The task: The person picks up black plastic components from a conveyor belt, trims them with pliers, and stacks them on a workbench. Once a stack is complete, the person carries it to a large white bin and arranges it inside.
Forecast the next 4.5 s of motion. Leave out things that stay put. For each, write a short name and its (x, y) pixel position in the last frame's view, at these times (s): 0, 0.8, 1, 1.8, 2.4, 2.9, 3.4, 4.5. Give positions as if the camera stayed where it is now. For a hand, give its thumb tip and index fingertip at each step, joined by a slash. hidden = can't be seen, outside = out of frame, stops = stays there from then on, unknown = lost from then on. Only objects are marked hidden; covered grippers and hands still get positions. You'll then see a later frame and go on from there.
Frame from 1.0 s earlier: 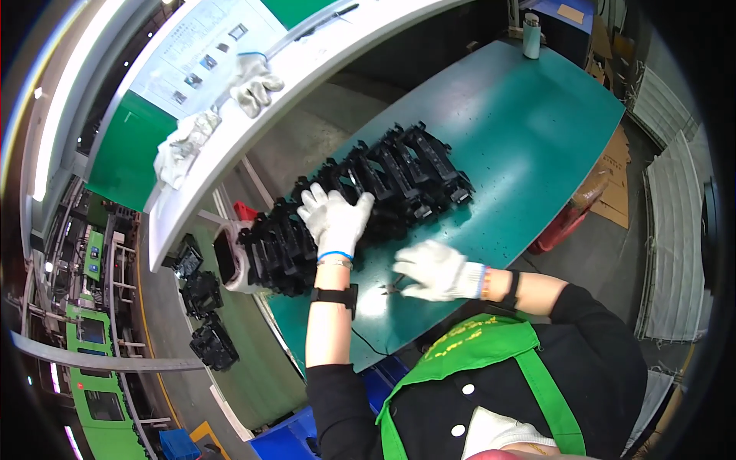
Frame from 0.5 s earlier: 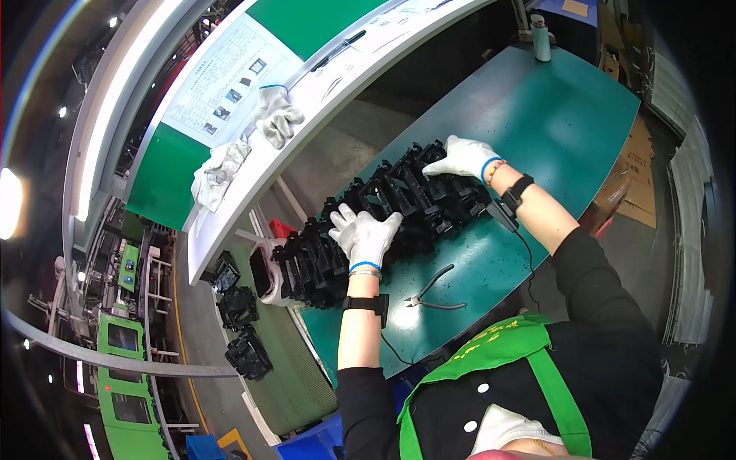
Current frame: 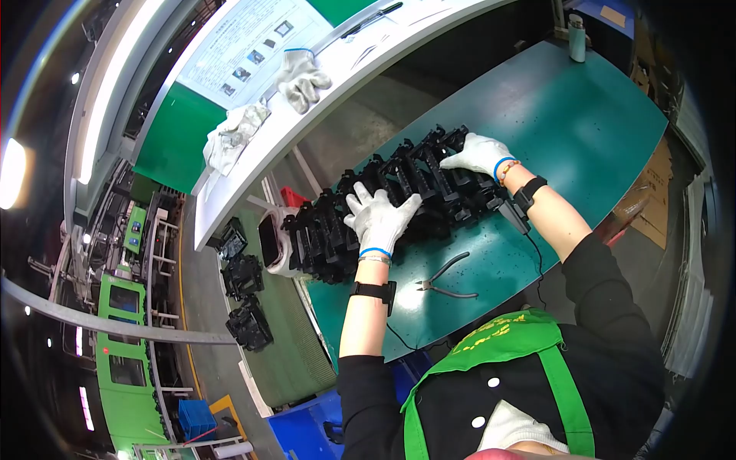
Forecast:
stack of black plastic components: (435, 186) (435, 186) (435, 186) (419, 185) (414, 188) (420, 188) (416, 189) (425, 197)
left hand: (413, 201)/(379, 199) (403, 203)/(370, 192) (374, 208)/(342, 201) (367, 202)/(360, 198) (364, 203)/(364, 206) (367, 195)/(360, 203) (371, 193)/(369, 199) (384, 204)/(388, 210)
right hand: (445, 166)/(472, 146) (444, 164)/(465, 147) (449, 162)/(474, 143) (460, 158)/(481, 146) (458, 157)/(467, 160) (465, 161)/(480, 166) (458, 153)/(465, 158) (473, 158)/(482, 162)

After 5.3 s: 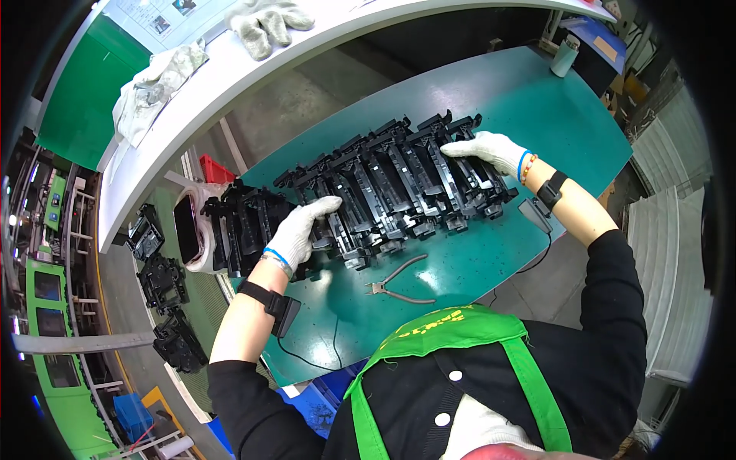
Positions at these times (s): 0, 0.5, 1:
right hand: (447, 148)/(458, 159) (437, 155)/(464, 147) (446, 156)/(469, 149)

